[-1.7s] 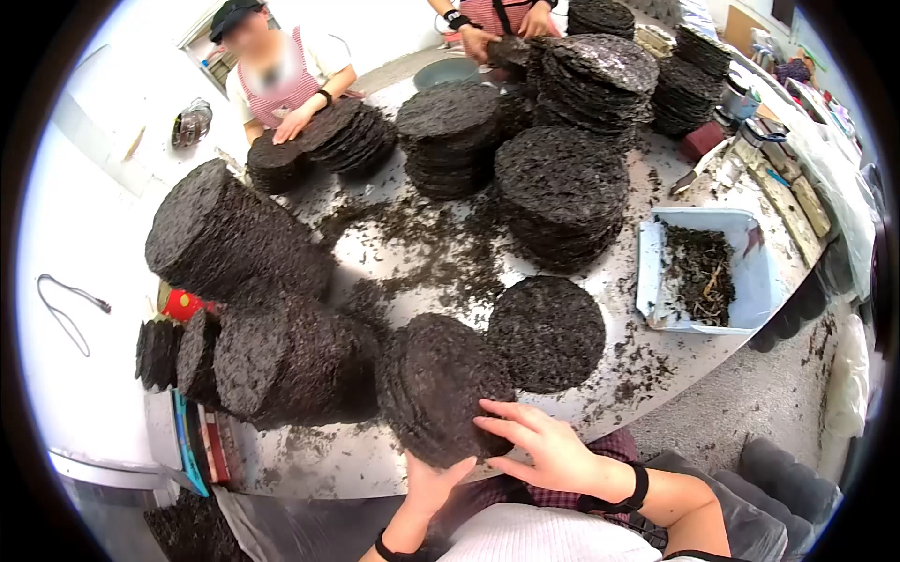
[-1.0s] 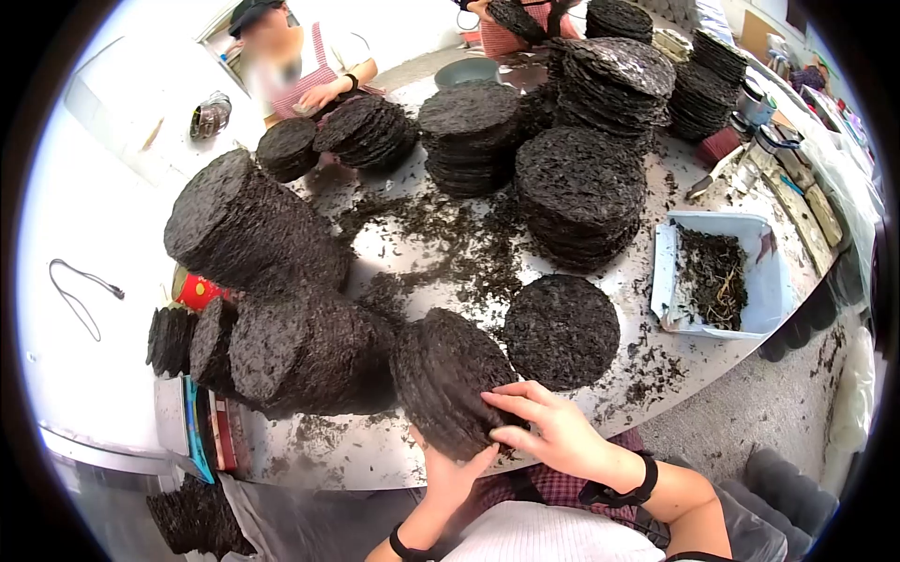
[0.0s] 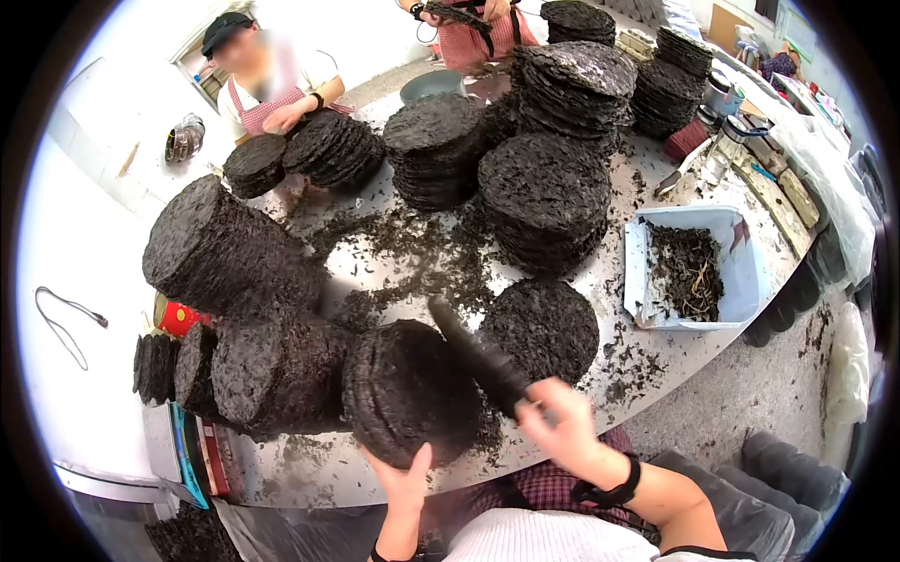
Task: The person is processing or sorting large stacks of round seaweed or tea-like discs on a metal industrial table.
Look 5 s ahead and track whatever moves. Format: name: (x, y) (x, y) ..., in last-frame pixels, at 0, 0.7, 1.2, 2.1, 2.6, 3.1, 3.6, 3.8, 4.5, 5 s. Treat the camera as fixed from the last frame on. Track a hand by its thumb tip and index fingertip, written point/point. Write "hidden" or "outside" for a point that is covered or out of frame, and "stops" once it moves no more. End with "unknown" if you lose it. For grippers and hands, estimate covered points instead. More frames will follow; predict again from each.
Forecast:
small stack of dark seaweed discs: (409, 393) (432, 399) (432, 407) (430, 411) (425, 408) (447, 411) (428, 409) (415, 405) (451, 421) (424, 412)
dark seaweed disc: (481, 358) (547, 326) hidden hidden hidden hidden hidden hidden hidden hidden
dark seaweed disc: hidden hidden (575, 306) (538, 333) hidden hidden hidden hidden hidden hidden
dark seaweed disc: hidden hidden hidden hidden (485, 361) (541, 337) hidden hidden hidden hidden
dark seaweed disc: hidden hidden hidden hidden hidden hidden (490, 377) (546, 335) (552, 337) hidden
left hand: (422, 448)/(364, 422) (406, 455)/(398, 417) (409, 452)/(393, 420) (459, 475)/(411, 426) (459, 468)/(408, 427) (484, 480)/(426, 432) (466, 475)/(402, 424) (444, 474)/(391, 426) (480, 493)/(437, 428) (458, 474)/(415, 422)
right hand: (524, 406)/(524, 396) (533, 416)/(516, 394) (620, 367)/(614, 365) (497, 472)/(488, 446) (544, 416)/(536, 407) (515, 478)/(510, 415) (532, 418)/(531, 394) (594, 357)/(598, 329) (482, 496)/(473, 425) (607, 363)/(635, 325)

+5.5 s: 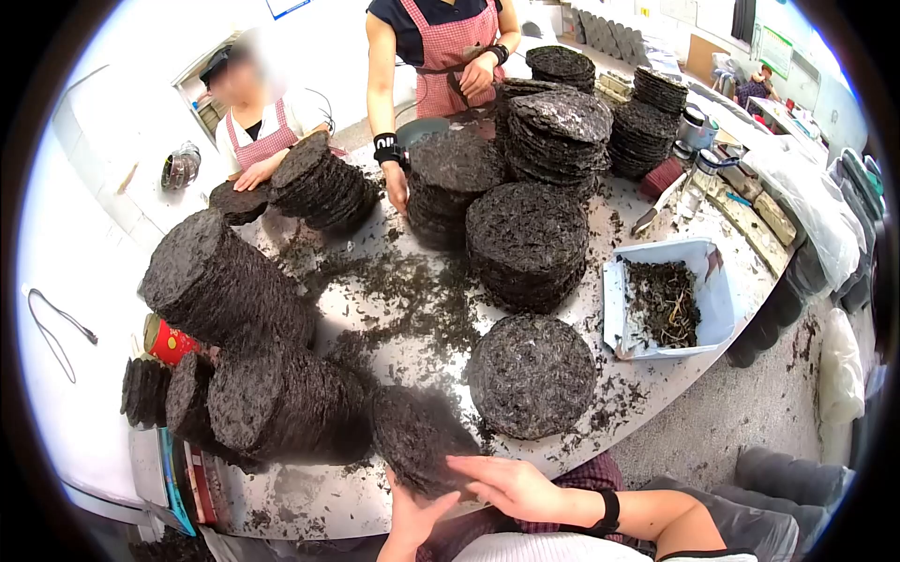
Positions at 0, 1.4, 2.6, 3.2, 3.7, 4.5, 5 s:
small stack of dark seaweed discs: (425, 443) (401, 410) hidden hidden hidden hidden hidden
short pile of dark seaweed discs: (530, 375) (530, 375) (515, 384) (512, 228) (484, 202) (447, 168) (447, 168)
left hand: (455, 498)/(405, 453) (407, 469)/(365, 438) (480, 402)/(455, 388) (438, 451)/(420, 422) (442, 469)/(435, 451) (436, 464)/(413, 445) (468, 448)/(428, 409)
right hand: (471, 487)/(455, 460) (596, 401)/(627, 356) (569, 366)/(578, 358) (589, 218)/(578, 209) (521, 210)/(552, 222) (501, 273)/(517, 261) (458, 499)/(452, 497)

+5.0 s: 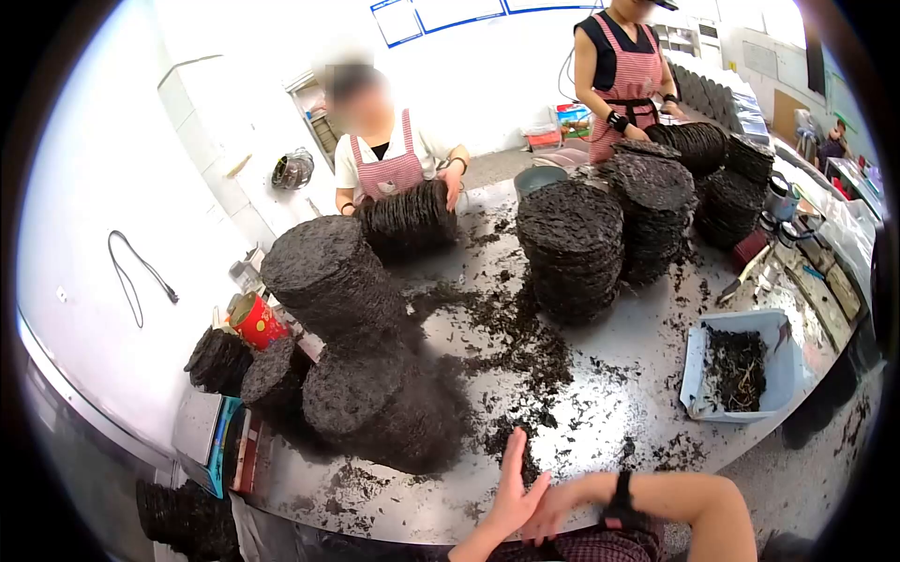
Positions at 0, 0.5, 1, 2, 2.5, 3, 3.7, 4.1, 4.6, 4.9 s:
tall stack of dark seaweed discs: (380, 403) (380, 403) (380, 403) (459, 331) (472, 300) (477, 310) (484, 323) stops
thick stack of dark seaweed discs: hidden hidden hidden hidden hidden (490, 300) (550, 422) (493, 434) stops
left hand: (547, 473)/(520, 433) (433, 517)/(395, 504) (417, 485)/(391, 474) (479, 392)/(445, 394) (495, 357)/(464, 357) (426, 341)/(441, 333) (490, 453)/(503, 444) (432, 477)/(433, 462) outside outside
right hand: (518, 523)/(509, 522) (499, 532)/(489, 523) (502, 408)/(498, 375) outside (449, 333)/(445, 279) (504, 378)/(504, 320) (565, 493)/(566, 451) (516, 498)/(507, 458) (521, 491)/(513, 456) (514, 496)/(514, 458)

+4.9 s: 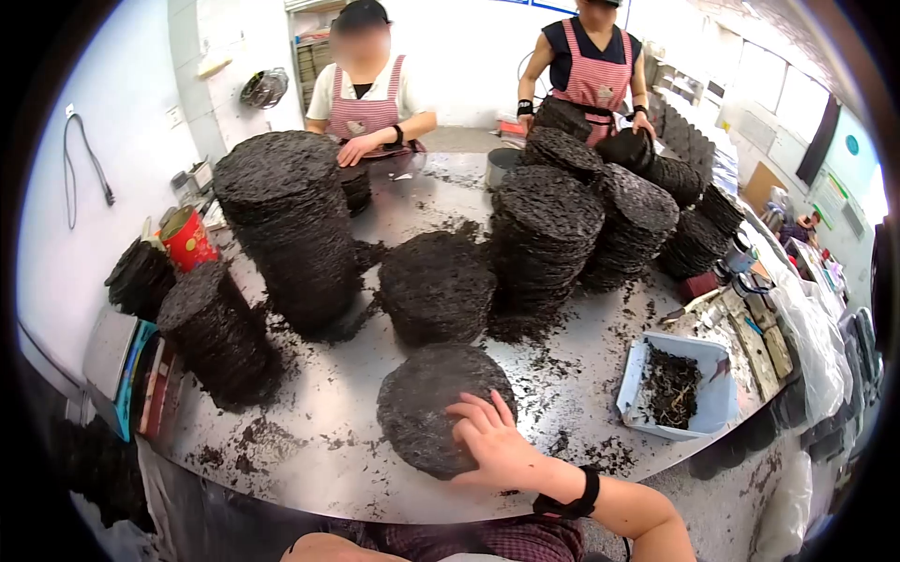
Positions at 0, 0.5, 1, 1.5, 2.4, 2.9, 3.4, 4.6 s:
thick stack of dark seaweed discs: (444, 409) (440, 412) (447, 410) (460, 404) (446, 401) (451, 402) (465, 408) (446, 415)
dark seaweed disc: hidden (439, 397) (552, 329) (496, 386) (565, 380) (565, 380) (565, 380) hidden
dark seaweed disc: hidden hidden hidden hidden hidden (446, 400) (465, 404) (557, 381)
left hand: outside (501, 541)/(501, 519) (480, 490)/(474, 441) (443, 425)/(410, 383) (422, 440)/(375, 399) (431, 440)/(403, 409) (443, 447)/(409, 404) (423, 443)/(386, 418)
right hand: (457, 478)/(461, 436) (466, 458)/(476, 428) (603, 347)/(596, 332) (566, 393)/(560, 382) (511, 473)/(523, 430) (505, 463)/(489, 440) (531, 440)/(527, 407) (593, 417)/(620, 400)

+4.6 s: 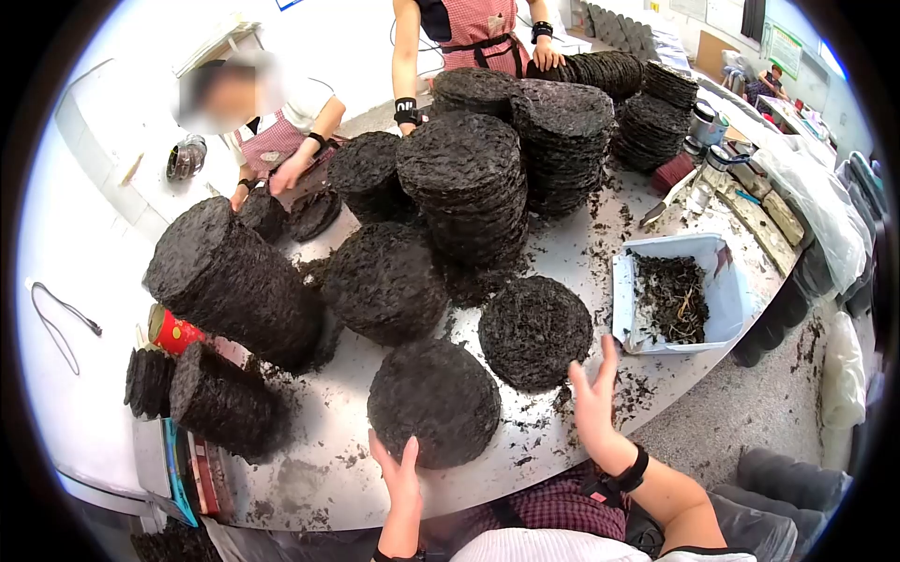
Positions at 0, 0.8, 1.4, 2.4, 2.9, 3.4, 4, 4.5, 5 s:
thick stack of dark seaweed discs: (433, 403) (437, 400) (412, 416) (420, 419) (417, 421) (411, 422) (438, 422) (411, 418) (435, 412)
left hand: (413, 441)/(377, 425) (419, 458)/(389, 430) (435, 473)/(390, 445) (449, 476)/(411, 444) (441, 481)/(410, 446) (413, 473)/(382, 444) (456, 479)/(411, 444) (422, 469)/(386, 439) (461, 470)/(421, 435)
right hand: (579, 365)/(605, 337) (475, 466)/(477, 422) (451, 489)/(461, 447) (510, 425)/(520, 382) (458, 489)/(453, 447) (463, 470)/(457, 436) (475, 487)/(476, 438) (581, 342)/(578, 327) (475, 483)/(473, 433)

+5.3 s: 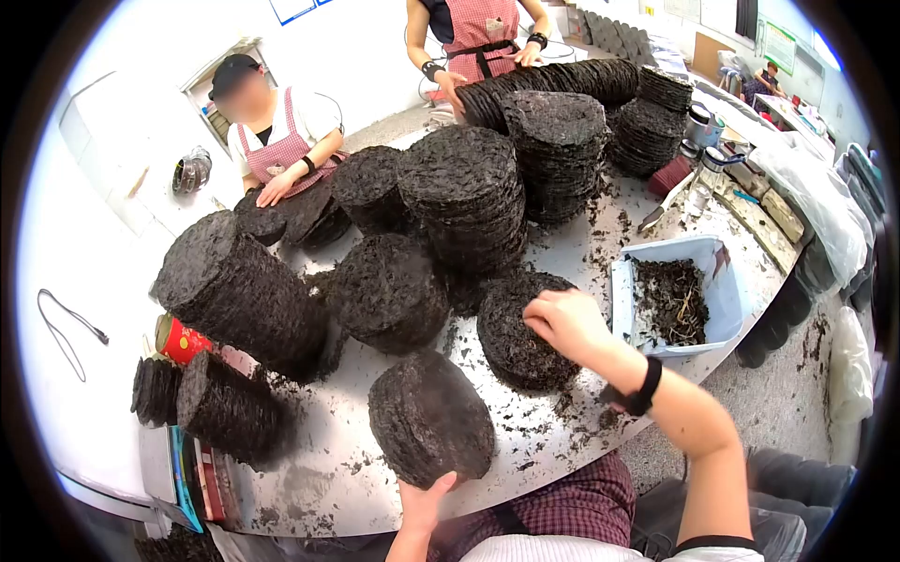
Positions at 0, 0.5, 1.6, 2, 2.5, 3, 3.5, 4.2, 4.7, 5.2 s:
dark seaweed disc: hidden hidden hidden (477, 359) (532, 326) (532, 326) (532, 326) hidden hidden hidden
dark seaweed disc: hidden hidden hidden hidden hidden hidden (480, 370) (535, 319) hidden hidden
left hand: (455, 473)/(422, 442) (455, 473)/(418, 442) (458, 466)/(431, 435) (432, 468)/(406, 440) (468, 479)/(436, 448) (476, 482)/(428, 447) (452, 477)/(416, 447) (456, 489)/(432, 457) (449, 484)/(416, 447) (464, 501)/(424, 454)
right hand: (531, 321)/(533, 319) (528, 303)/(530, 303) (477, 479)/(475, 429) (528, 398)/(526, 374) (474, 487)/(470, 440) (457, 501)/(460, 448) (534, 400)/(528, 357) (471, 493)/(463, 452) (580, 349)/(618, 307) (486, 489)/(471, 437)

